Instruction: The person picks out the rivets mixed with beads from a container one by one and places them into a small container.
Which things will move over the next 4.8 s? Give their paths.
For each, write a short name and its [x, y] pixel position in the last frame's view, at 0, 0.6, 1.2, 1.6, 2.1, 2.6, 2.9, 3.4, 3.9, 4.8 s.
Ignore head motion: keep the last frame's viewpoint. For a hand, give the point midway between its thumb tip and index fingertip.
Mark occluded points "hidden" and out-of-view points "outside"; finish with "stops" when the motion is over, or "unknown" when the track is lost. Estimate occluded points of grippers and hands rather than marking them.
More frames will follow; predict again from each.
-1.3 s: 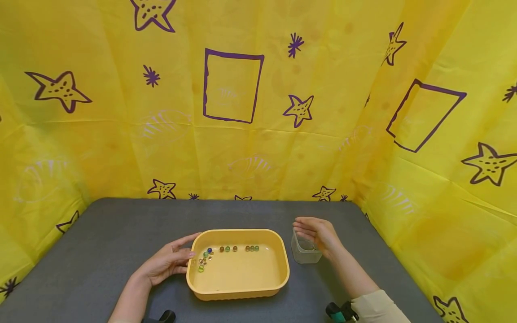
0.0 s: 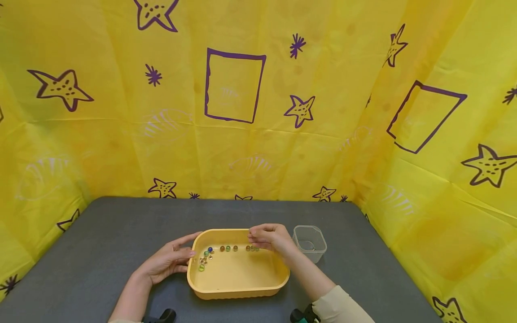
right hand: [246, 233] [225, 239] [209, 241] [209, 248] [208, 254] [207, 256] [206, 258] stops

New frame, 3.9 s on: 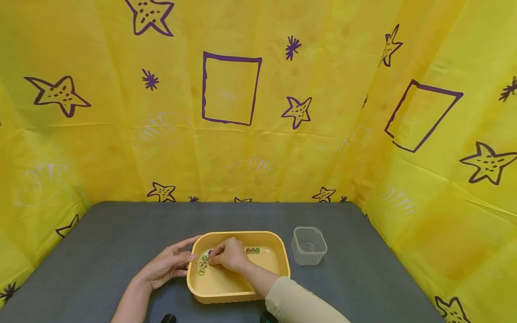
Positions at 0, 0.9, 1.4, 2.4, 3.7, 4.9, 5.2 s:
small metal rivet: hidden [208, 262] [209, 261] [211, 254] [241, 229] [287, 225] [295, 224]
right hand: [204, 263] [203, 264] [205, 261] [207, 253] [237, 226] [285, 223] [293, 222]

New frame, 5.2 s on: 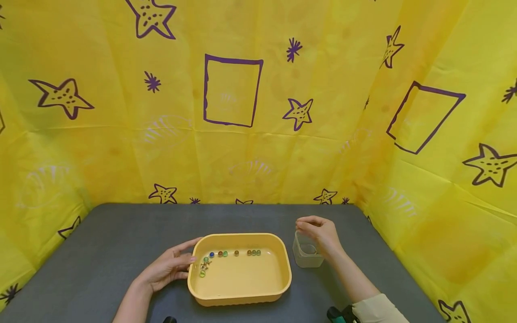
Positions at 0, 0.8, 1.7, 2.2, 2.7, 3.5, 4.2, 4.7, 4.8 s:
small metal rivet: [296, 226] [311, 231] hidden hidden hidden hidden hidden hidden hidden
right hand: [295, 224] [308, 228] [313, 230] [310, 230] [304, 228] [287, 230] [266, 232] [249, 237] [245, 238]

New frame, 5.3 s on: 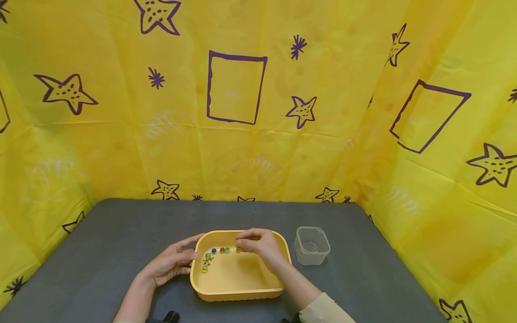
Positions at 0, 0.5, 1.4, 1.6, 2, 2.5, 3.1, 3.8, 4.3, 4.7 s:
right hand: [232, 242] [221, 243] [209, 240] [208, 245] [206, 255] [207, 261] [207, 263] [209, 265] stops

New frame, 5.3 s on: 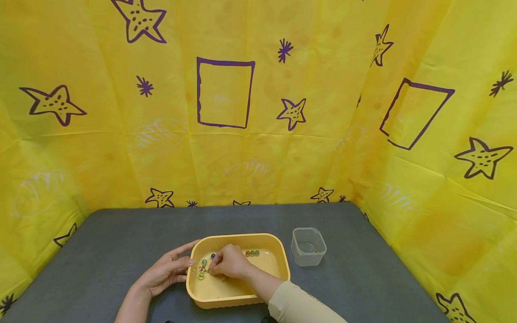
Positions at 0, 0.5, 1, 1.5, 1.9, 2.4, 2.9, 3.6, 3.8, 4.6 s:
small metal rivet: [208, 270] [207, 269] [210, 259] [214, 249] [223, 245] [236, 238] [249, 231] [274, 223] [282, 221] [307, 221]
right hand: [205, 276] [205, 273] [206, 261] [209, 249] [217, 246] [231, 239] [246, 232] [271, 224] [279, 222] [304, 223]

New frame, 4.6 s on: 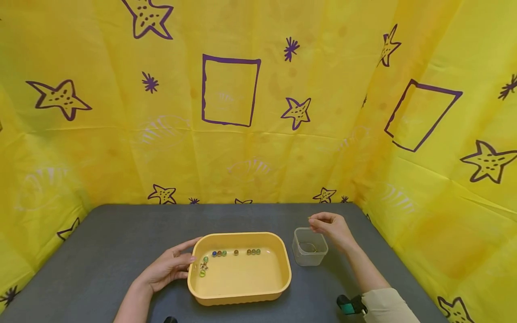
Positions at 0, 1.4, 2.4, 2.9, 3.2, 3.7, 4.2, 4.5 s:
small metal rivet: [309, 221] [315, 230] hidden hidden hidden hidden hidden hidden
right hand: [307, 223] [313, 231] [301, 231] [289, 234] [282, 237] [267, 241] [254, 245] [248, 246]

